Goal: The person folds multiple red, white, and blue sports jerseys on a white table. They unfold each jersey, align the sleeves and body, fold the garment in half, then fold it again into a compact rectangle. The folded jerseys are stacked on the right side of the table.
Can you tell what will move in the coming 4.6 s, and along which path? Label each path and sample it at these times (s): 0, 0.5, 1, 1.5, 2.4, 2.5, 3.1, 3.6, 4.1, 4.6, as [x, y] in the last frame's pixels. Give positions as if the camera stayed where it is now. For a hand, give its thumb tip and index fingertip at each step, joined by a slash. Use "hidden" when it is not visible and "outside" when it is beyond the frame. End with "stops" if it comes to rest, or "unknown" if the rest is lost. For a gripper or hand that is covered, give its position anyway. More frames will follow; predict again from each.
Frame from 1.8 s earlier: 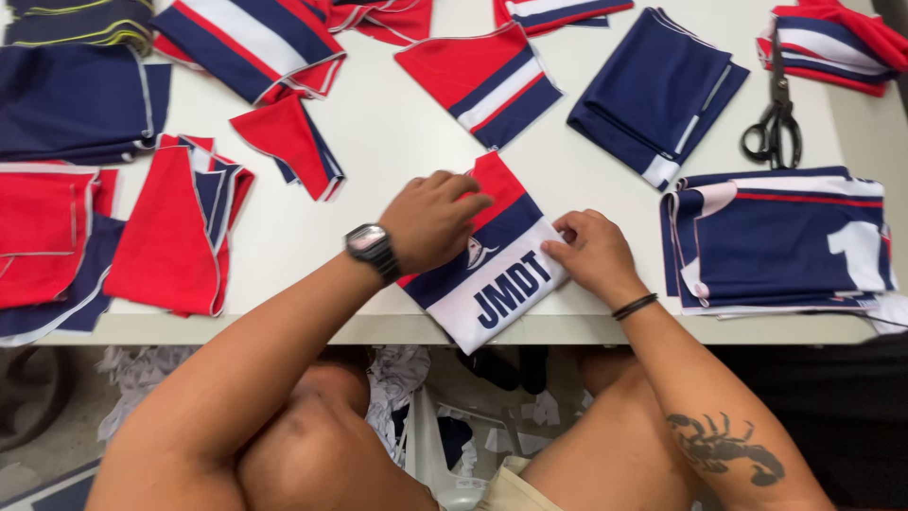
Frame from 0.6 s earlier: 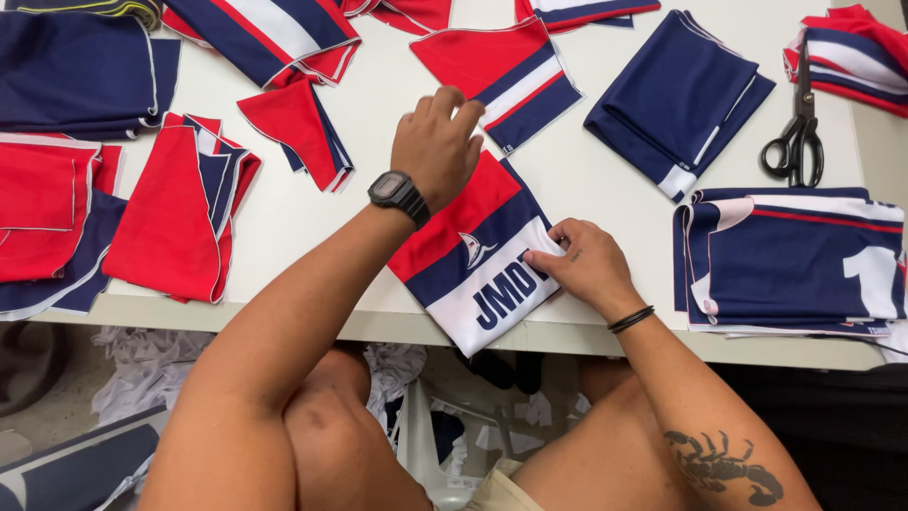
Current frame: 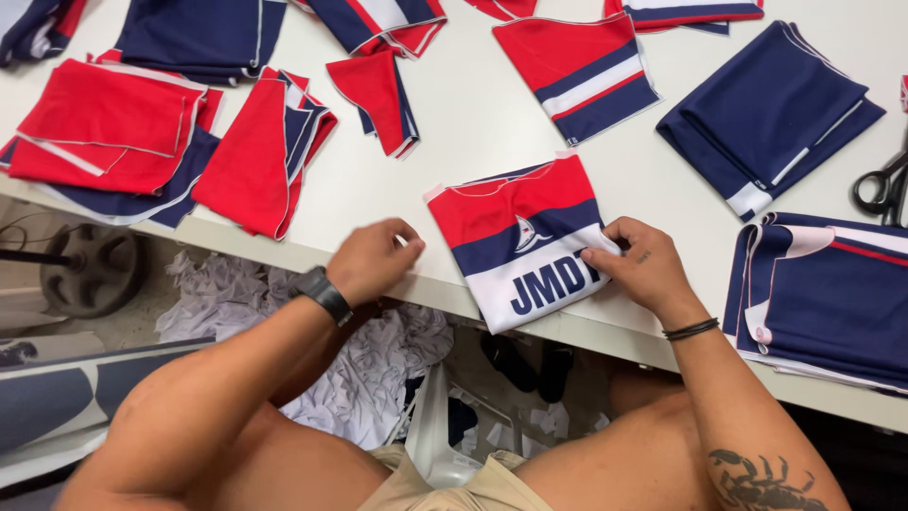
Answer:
navy jersey body panel printed JMDT 08: [521, 241] [543, 235] [575, 298] [582, 304] [529, 222] [519, 218] [543, 218] [589, 254] [553, 208] [556, 206]
left hand: [417, 245]/[410, 245] [521, 237]/[509, 231] [569, 427]/[579, 416] [535, 230]/[525, 217] [348, 187]/[344, 164] [385, 217]/[388, 195] [422, 161]/[415, 140] [335, 186]/[332, 168] [358, 238]/[367, 204] [329, 181]/[326, 173]
right hand: [586, 255]/[596, 250] [619, 244]/[633, 215] [708, 414]/[623, 371] [601, 397]/[600, 363] [739, 278]/[794, 256] [655, 285]/[683, 244] [646, 292]/[647, 252] [841, 225]/[837, 213] [664, 231]/[695, 183] [667, 220]/[682, 205]

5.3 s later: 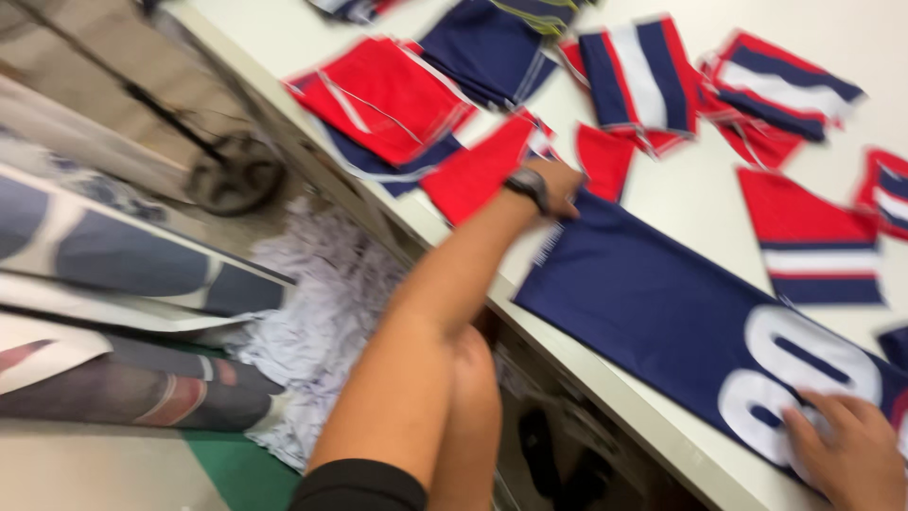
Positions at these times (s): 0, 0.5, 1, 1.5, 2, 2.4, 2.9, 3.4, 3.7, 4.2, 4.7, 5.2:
navy jersey body panel printed JMDT 08: [695, 326] [681, 311] [687, 329] [716, 346] [706, 352] [700, 356] [677, 324] [602, 276] [617, 287] [679, 322] [733, 360] [738, 390]
left hand: [574, 216]/[574, 190] [575, 213]/[578, 198] [569, 209]/[568, 193] [583, 212]/[582, 194] [580, 216]/[580, 205] [577, 224]/[570, 200] [542, 167]/[528, 159] unknown

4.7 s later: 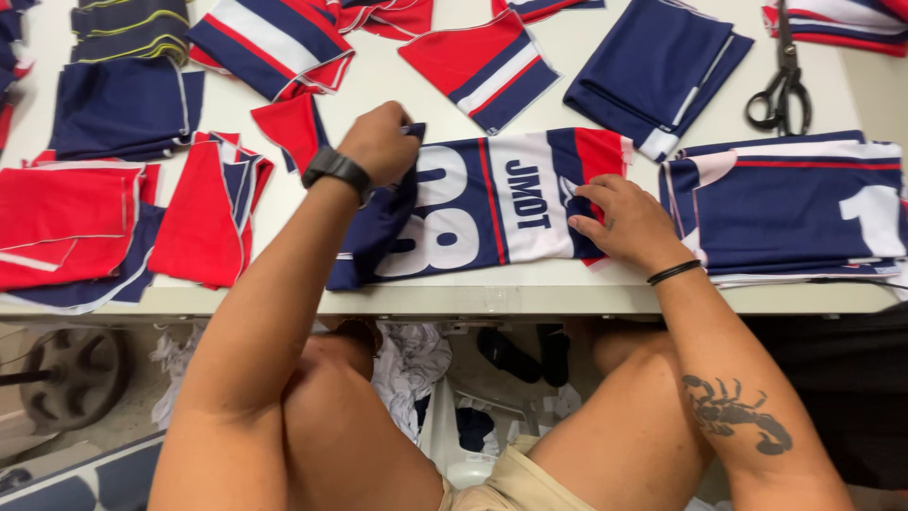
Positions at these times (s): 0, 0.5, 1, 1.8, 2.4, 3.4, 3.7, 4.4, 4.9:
navy jersey body panel printed JMDT 08: [475, 203] [514, 215] [498, 210] [424, 176] [475, 225] [469, 176] stops
red and navy striped jersey sleeve: [267, 43] [267, 43] [267, 43] [267, 43] [267, 43] [267, 43] [253, 48] [241, 16] [401, 171]
left hand: [407, 139]/[404, 131] [604, 128]/[564, 101] [430, 210]/[409, 204] [238, 131]/[202, 79] [429, 151]/[413, 108] [356, 123]/[343, 112] [199, 59]/[187, 74] outside [503, 249]/[509, 227]
right hand: [577, 223]/[582, 192] [661, 172]/[671, 151] [532, 215]/[527, 174] [640, 46]/outside [513, 103]/[525, 65] [536, 165]/[548, 125] [540, 164]/[553, 129] [540, 169]/[547, 131] [560, 166]/[563, 141]

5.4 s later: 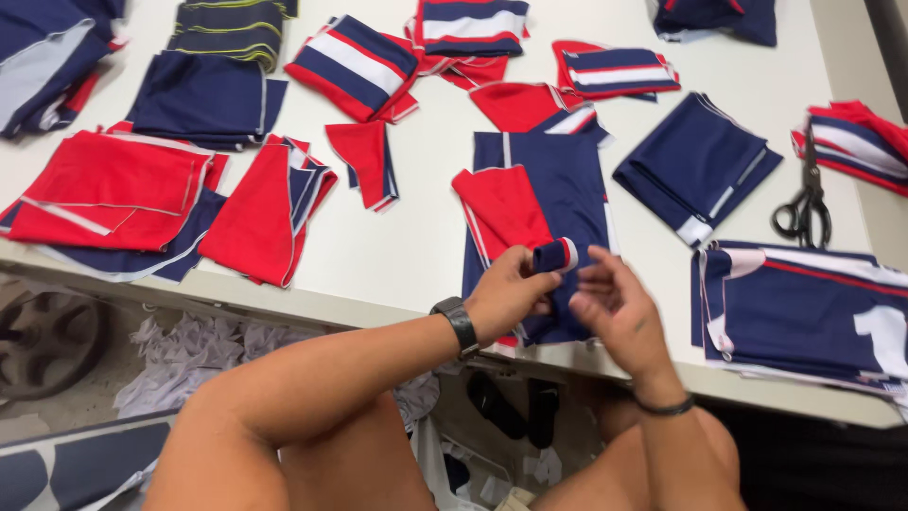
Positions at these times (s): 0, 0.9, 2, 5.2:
red and navy striped jersey sleeve: [511, 227] [597, 236] [557, 264] [551, 280]
left hand: [560, 275]/[550, 270] [556, 240]/[567, 201] [493, 223]/[488, 208] [400, 171]/[390, 160]
right hand: [571, 292]/[591, 245] [654, 188]/[632, 161] [686, 257]/[687, 252] unknown

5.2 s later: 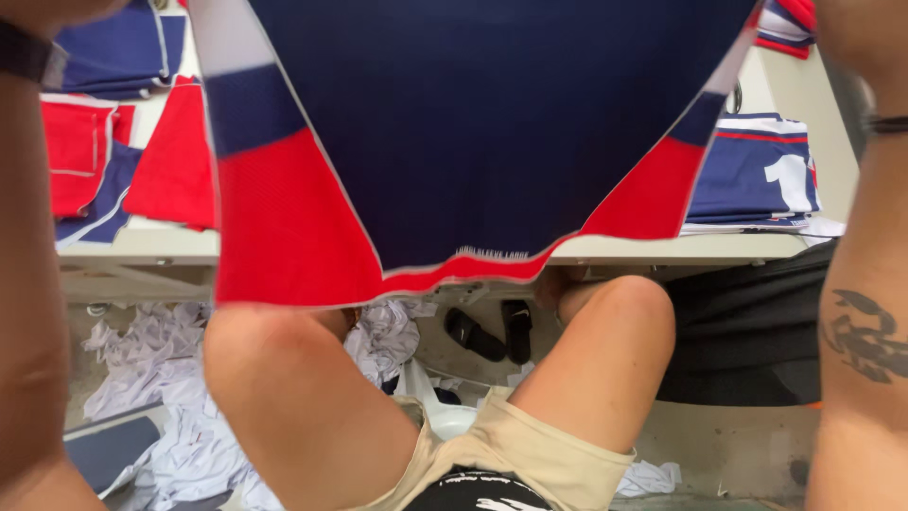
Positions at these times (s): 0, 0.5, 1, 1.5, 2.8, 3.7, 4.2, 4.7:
red and navy striped jersey sleeve: [475, 142] [463, 130] [463, 150] [467, 136] [484, 175] [508, 180] [662, 297] [507, 143]
left hand: [282, 20]/[269, 13] [342, 22]/[337, 24] [360, 52]/[361, 44] [345, 33]/[347, 29] [481, 152]/[482, 153] [479, 108]/[476, 85] [609, 243]/[610, 190] [445, 72]/[440, 44]

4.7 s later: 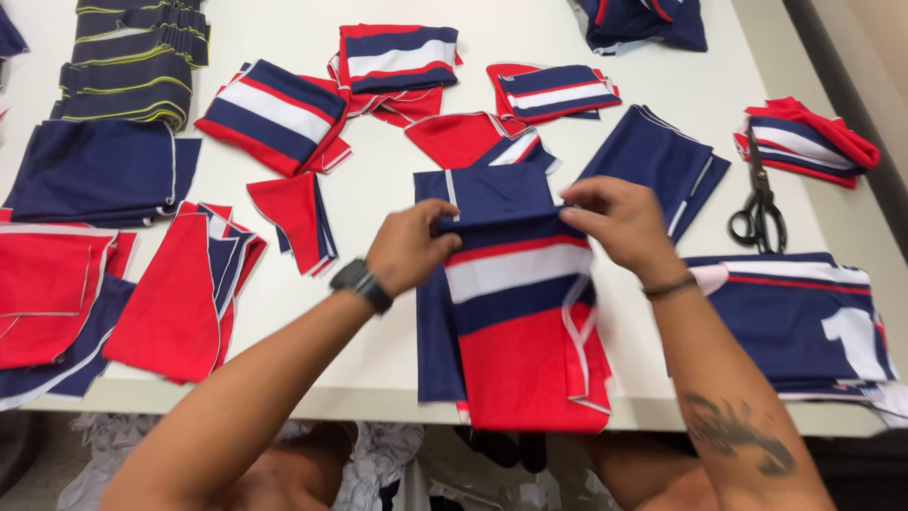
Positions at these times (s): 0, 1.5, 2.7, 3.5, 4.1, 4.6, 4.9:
navy jersey body panel printed JMDT 08: [475, 270] [490, 255] [465, 309] [761, 314] [757, 316] [781, 317] [781, 317]
red and navy striped jersey sleeve: [522, 312] [496, 304] [502, 396] [853, 415] [837, 385] [798, 378] [775, 374]
left hand: [459, 242]/[454, 211] [445, 291]/[452, 272] [438, 300]/[425, 278] [719, 262]/[713, 250] [711, 372]/[719, 312] [486, 400]/[474, 355] [478, 399]/[475, 356]
right hand: [569, 220]/[568, 200] [557, 266]/[537, 254] [513, 308]/[523, 275] [864, 350]/[862, 309] [825, 296]/outside [710, 227]/[724, 214] [618, 214]/[626, 205]

